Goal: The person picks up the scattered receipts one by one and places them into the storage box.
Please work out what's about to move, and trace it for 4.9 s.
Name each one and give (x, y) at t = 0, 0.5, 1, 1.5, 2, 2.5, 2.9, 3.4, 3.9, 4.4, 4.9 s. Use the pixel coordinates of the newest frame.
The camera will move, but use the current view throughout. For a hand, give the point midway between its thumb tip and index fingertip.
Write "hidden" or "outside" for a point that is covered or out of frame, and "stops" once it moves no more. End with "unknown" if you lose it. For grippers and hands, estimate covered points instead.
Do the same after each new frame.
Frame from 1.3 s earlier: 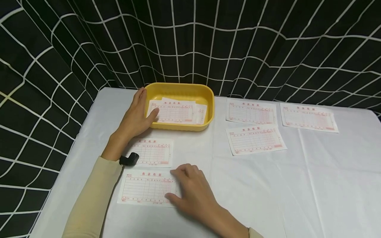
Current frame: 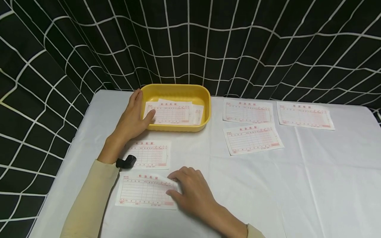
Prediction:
white receipt with red print: (147, 190) (148, 190) (158, 174) (170, 171) (187, 154) (194, 128) (189, 109) (179, 108) (173, 115) stops
right hand: (179, 179) (182, 177) (192, 171) (205, 160) (220, 144) (225, 120) (221, 101) (208, 101) (212, 95) (211, 104) (200, 118)

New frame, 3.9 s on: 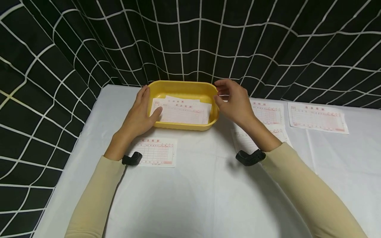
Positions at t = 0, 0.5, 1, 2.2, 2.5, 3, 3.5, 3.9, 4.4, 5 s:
white receipt with red print: (152, 152) (152, 152) (152, 152) (152, 152) (152, 152) (152, 151) (153, 151) (154, 150) (164, 148) (191, 139)
right hand: (221, 94) (220, 103) (208, 118) (179, 143) (178, 144) (179, 145) (181, 145) (184, 143) (197, 141) (225, 133)

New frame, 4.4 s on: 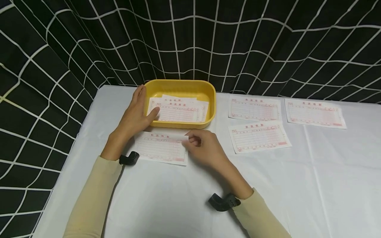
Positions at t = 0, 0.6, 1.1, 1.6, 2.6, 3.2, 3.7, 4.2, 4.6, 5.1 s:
white receipt with red print: (161, 147) (188, 138) (198, 106) (180, 102) (176, 109) stops
right hand: (194, 140) (222, 131) (229, 104) (208, 96) (214, 83) (237, 102) (266, 123) (282, 130) (276, 131) (273, 131)

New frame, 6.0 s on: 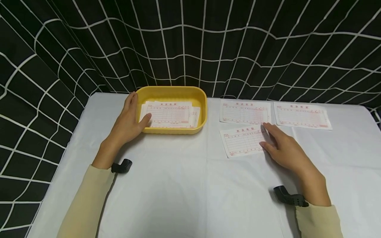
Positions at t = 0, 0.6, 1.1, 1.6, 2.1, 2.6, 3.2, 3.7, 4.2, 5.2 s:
white receipt with red print: (248, 141) (247, 142) (248, 140) (251, 139) (254, 137) (254, 136) (251, 137) (249, 136) (245, 136) (237, 113)
right hand: (263, 131) (264, 133) (265, 133) (270, 132) (271, 132) (273, 133) (274, 135) (274, 133) (270, 133) (265, 115)

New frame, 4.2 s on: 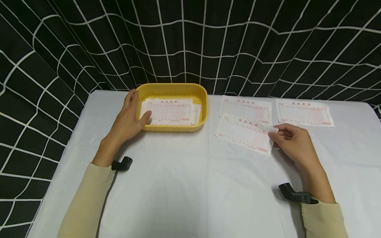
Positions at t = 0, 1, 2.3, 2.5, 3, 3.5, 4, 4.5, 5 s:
white receipt with red print: (246, 134) (238, 111) (183, 105) (178, 107) (172, 113) (170, 117) stops
right hand: (272, 131) (267, 113) (212, 98) (207, 100) (199, 104) (218, 102) (243, 107) (262, 108) (278, 108)

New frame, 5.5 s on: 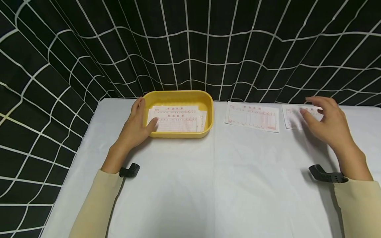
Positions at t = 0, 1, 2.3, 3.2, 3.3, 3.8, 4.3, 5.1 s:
white receipt with red print: (307, 117) (307, 117) (305, 117) (310, 115) (310, 115) (314, 117) (318, 120) (328, 124)
right hand: (303, 106) (321, 109) (327, 110) (332, 114) (334, 115) (339, 118) (344, 122) (351, 129)

